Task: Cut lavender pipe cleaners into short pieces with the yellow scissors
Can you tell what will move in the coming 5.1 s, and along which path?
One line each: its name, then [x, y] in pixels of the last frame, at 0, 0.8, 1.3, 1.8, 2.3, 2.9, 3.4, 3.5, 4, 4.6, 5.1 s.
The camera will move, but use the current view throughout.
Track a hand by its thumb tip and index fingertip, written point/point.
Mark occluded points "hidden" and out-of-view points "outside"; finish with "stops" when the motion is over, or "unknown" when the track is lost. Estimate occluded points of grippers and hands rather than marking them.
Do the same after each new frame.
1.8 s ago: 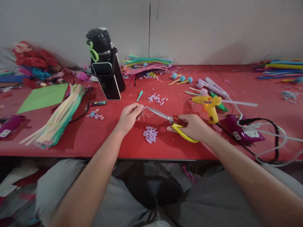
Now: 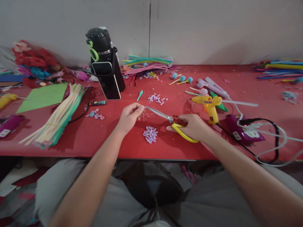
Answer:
yellow-handled scissors: [173, 120] [173, 120] [173, 119] [173, 120] [173, 120] [173, 120] [173, 120] [173, 120] [173, 120] [174, 118] [184, 113]
right hand: [167, 129]/[185, 128] [166, 129]/[185, 128] [167, 129]/[185, 127] [167, 130]/[184, 128] [167, 129]/[184, 128] [167, 129]/[184, 128] [166, 129]/[185, 127] [167, 129]/[185, 127] [167, 129]/[185, 127] [167, 125]/[186, 125] [176, 120]/[194, 122]

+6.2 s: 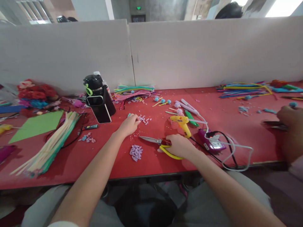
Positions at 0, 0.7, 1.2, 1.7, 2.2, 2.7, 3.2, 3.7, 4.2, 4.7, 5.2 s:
yellow-handled scissors: [161, 143] [157, 139] [156, 141] stops
left hand: [139, 121]/[139, 123] [128, 132]/[128, 138] [127, 131]/[127, 140] [129, 132]/[128, 142] stops

